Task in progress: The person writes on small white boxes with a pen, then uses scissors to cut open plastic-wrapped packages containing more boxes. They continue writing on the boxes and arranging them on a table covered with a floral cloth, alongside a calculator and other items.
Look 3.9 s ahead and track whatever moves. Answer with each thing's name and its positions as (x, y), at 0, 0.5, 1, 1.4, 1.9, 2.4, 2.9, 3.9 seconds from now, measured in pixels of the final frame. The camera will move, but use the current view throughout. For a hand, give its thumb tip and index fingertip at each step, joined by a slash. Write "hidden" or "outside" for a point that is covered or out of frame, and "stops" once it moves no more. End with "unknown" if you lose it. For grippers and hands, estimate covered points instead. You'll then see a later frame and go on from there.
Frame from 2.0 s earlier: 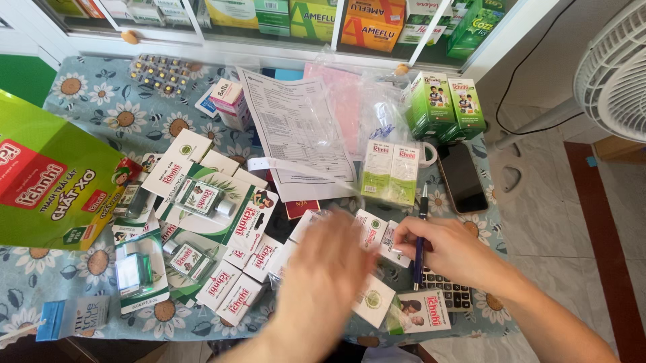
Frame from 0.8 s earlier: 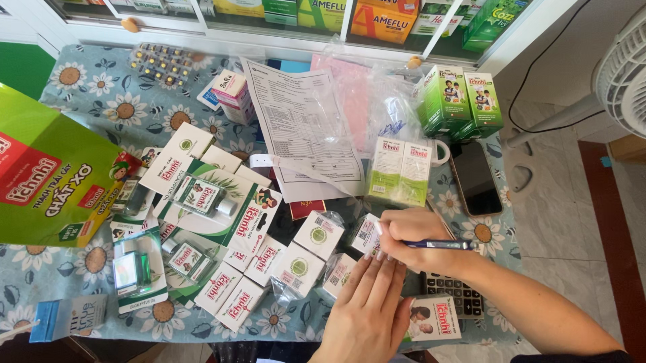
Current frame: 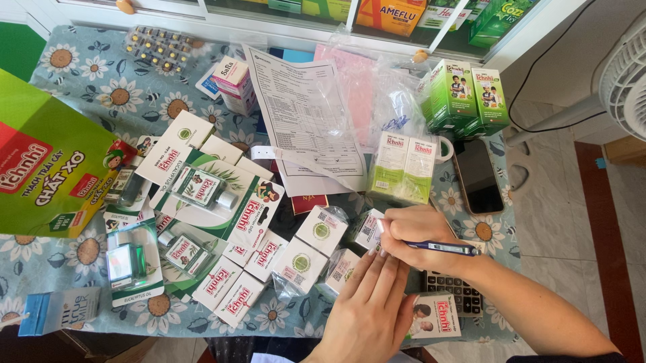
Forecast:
blue ballpoint pen: (436, 247) (441, 246) (439, 244) (440, 239) (438, 240) (474, 229) (499, 266) (499, 266)
pair of tall green boxes with white tops: (378, 234) (380, 234) (381, 234) (381, 234) (381, 234) (395, 237) stops
right hand: (381, 231)/(404, 238) (385, 226)/(409, 236) (385, 226)/(407, 234) (385, 222)/(410, 230) (386, 222)/(407, 230) (410, 211)/(433, 228) (427, 240)/(454, 251) (429, 240)/(457, 252)

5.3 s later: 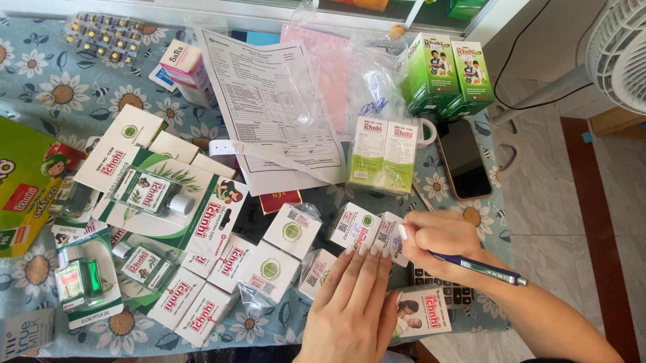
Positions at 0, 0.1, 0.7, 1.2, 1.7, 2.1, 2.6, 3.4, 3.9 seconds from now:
blue ballpoint pen: (474, 266) (475, 264) (472, 257) (394, 256) (554, 86) (514, 10) (404, 170) (426, 222) (465, 203)
metal scissors: (423, 198) (423, 198) (423, 198) (423, 198) (423, 198) (423, 198) (423, 198) (413, 200) (464, 170)
pair of tall green boxes with white tops: (374, 233) (375, 232) (375, 233) (367, 232) (488, 84) (467, 62) (483, 50) stops
small white and lime-green box: (368, 149) (368, 149) (368, 149) (368, 149) (368, 149) (368, 149) (368, 149) (359, 173) (365, 180)
small white and lime-green box: (400, 154) (400, 154) (400, 154) (400, 154) (400, 154) (400, 154) (400, 154) (395, 171) (405, 185)
clear plastic wrap: (384, 153) (384, 153) (384, 153) (384, 153) (384, 153) (384, 153) (384, 153) (379, 171) (384, 182)
left hand: (396, 298)/(382, 256) (397, 298)/(382, 256) (396, 299)/(383, 257) (339, 290)/(347, 270) (261, 287)/(271, 276) (259, 286)/(272, 278) (335, 229)/(331, 217) (386, 200)/(381, 129) (434, 166)/(425, 143)
right hand: (402, 230)/(434, 246) (401, 230)/(432, 244) (400, 229)/(429, 240) (358, 261)/(373, 219) (492, 93)/(528, 40) (473, 24)/(465, 9) (378, 198)/(381, 135) (440, 223)/(437, 208) (448, 196)/(468, 175)

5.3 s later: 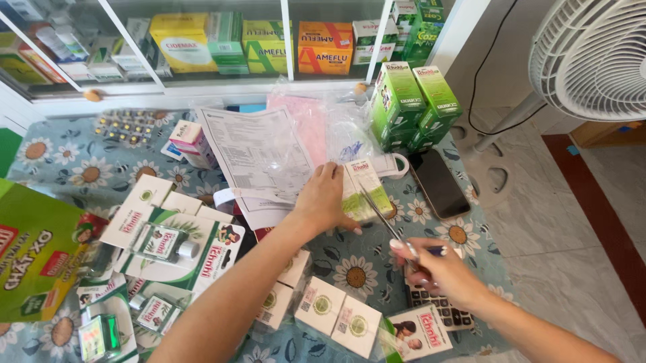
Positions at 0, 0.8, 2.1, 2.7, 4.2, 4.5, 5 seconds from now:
blue ballpoint pen: (432, 250) (416, 226) (423, 241) (411, 186) (409, 209) (414, 200) (422, 200)
metal scissors: (386, 222) (369, 202) (408, 204) (413, 230) stops
small white and lime-green box: (348, 197) (343, 199) (351, 182) (357, 189) (364, 179) (367, 177) (373, 181)
small white and lime-green box: (369, 188) (366, 190) (375, 179) (386, 184) (394, 167) (396, 162) (399, 167)
clear plastic wrap: (361, 192) (358, 194) (364, 183) (372, 190) (380, 177) (381, 174) (386, 177)
left hand: (357, 235)/(336, 168) (360, 235)/(333, 170) (357, 212)/(353, 166) (376, 208)/(360, 168) (377, 194)/(362, 158) (380, 193)/(364, 157) (384, 198)/(372, 161)
right hand: (400, 245)/(401, 267) (385, 222)/(391, 245) (409, 229)/(419, 213) (385, 177)/(383, 155) (394, 191)/(400, 186) (395, 187)/(405, 187) (411, 184)/(416, 163)

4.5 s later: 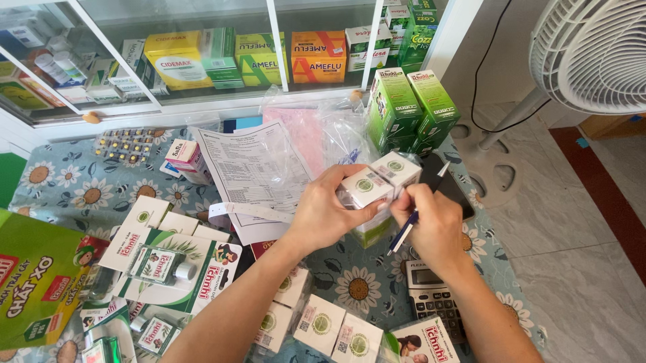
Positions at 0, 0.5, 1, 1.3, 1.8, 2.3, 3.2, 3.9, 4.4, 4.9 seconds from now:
blue ballpoint pen: (416, 212) (424, 212) (441, 220) (424, 231) (470, 196) (467, 217) (426, 205) (433, 205) (460, 191) (410, 201)
small white and lime-green box: (365, 190) (372, 194) (363, 202) hidden hidden hidden (375, 201) (386, 200) (377, 187) (372, 193)
small white and lime-green box: (396, 172) (399, 178) (396, 192) (377, 212) (392, 230) (371, 212) (400, 227) (382, 235) (374, 223) (373, 226)
clear plastic wrap: (381, 186) (386, 188) (378, 202) (389, 214) (429, 212) (382, 214) (391, 216) (412, 225) (419, 218) (403, 225)
left hand: (380, 206)/(362, 169) (384, 212)/(370, 173) (369, 220)/(365, 181) (388, 246)/(372, 193) (390, 260)/(396, 213) (375, 237)/(368, 186) (375, 236)/(375, 168) (386, 264)/(396, 173) (375, 248)/(372, 159) (362, 248)/(369, 170)
right hand: (396, 199)/(406, 198) (412, 195)/(416, 173) (415, 191)/(415, 187) (409, 198)/(408, 195) (449, 166)/(445, 172) (428, 199)/(435, 182) (402, 189)/(394, 190) (418, 185)/(425, 190) (441, 173)/(442, 181) (394, 194)/(391, 181)

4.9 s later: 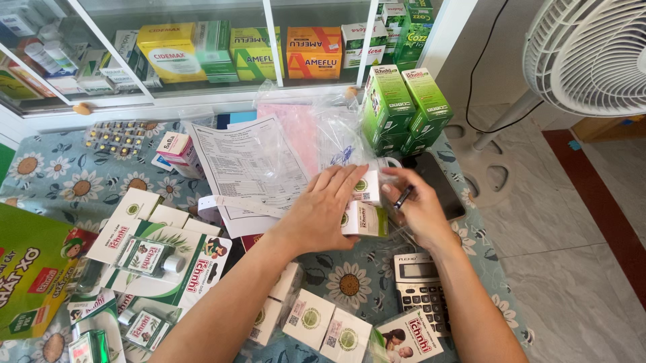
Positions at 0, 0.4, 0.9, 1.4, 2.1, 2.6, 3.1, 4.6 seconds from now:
blue ballpoint pen: (403, 198) (406, 195) (588, 206) (409, 228) (480, 205) outside outside outside
metal scissors: (406, 237) (406, 237) (406, 237) (398, 239) (442, 197) (400, 324) (366, 334) (343, 307)
small white and lime-green box: (364, 188) (372, 197) (372, 198) (323, 168) stops
small white and lime-green box: (364, 220) (371, 230) (363, 227) (354, 200) stops
plastic-wrapped pair of white and lime-green boxes: (327, 328) (327, 328) (327, 328) (327, 328) (342, 263) (340, 254) (341, 250) (339, 259)
clear plastic wrap: (396, 222) (402, 219) (559, 178) hidden hidden hidden hidden hidden
left hand: (354, 244)/(362, 165) (365, 248)/(371, 174) (367, 254)/(374, 177) (377, 230)/(380, 189) (334, 282)/(329, 235) (332, 250)/(327, 209) (335, 250)/(329, 220) (320, 234)/(317, 219)
right hand: (387, 190)/(384, 177) (397, 185)/(391, 181) (581, 194)/(604, 197) (412, 227)/(412, 215) (457, 206)/(455, 210) outside/(395, 356) outside (345, 347)/(354, 335)

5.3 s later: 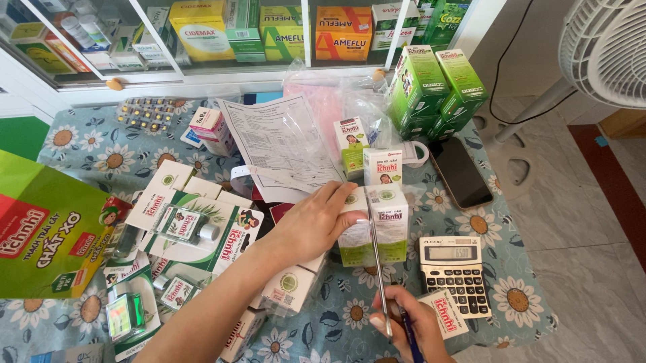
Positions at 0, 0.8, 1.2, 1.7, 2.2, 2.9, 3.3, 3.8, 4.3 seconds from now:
blue ballpoint pen: (411, 338) (459, 329) (498, 265) (458, 233) (436, 231) (443, 277) (420, 261) (438, 234) (440, 234)
metal scissors: (380, 267) (402, 266) (463, 202) (447, 200) (447, 200) (447, 200) (447, 200) (447, 200) hidden
plastic-wrapped pair of white and lime-green boxes: (371, 224) (379, 223) (377, 226) (374, 221) (391, 235) (382, 217) (381, 224) (375, 217) (387, 227)
left hand: (360, 218)/(350, 183) (370, 254)/(366, 199) (368, 251)/(368, 204) (365, 246)/(363, 194) (373, 267)/(381, 207) (376, 234)/(362, 189) (375, 241)/(368, 202) (368, 229)/(356, 192) (378, 246)/(369, 203)
right hand: (371, 316)/(378, 303) (401, 296)/(399, 313) (472, 255)/(462, 235) (427, 229)/(436, 189) (414, 264)/(397, 208) (393, 258)/(403, 234) (386, 272)/(389, 244) (397, 234)/(422, 220) (426, 222)/(425, 194)

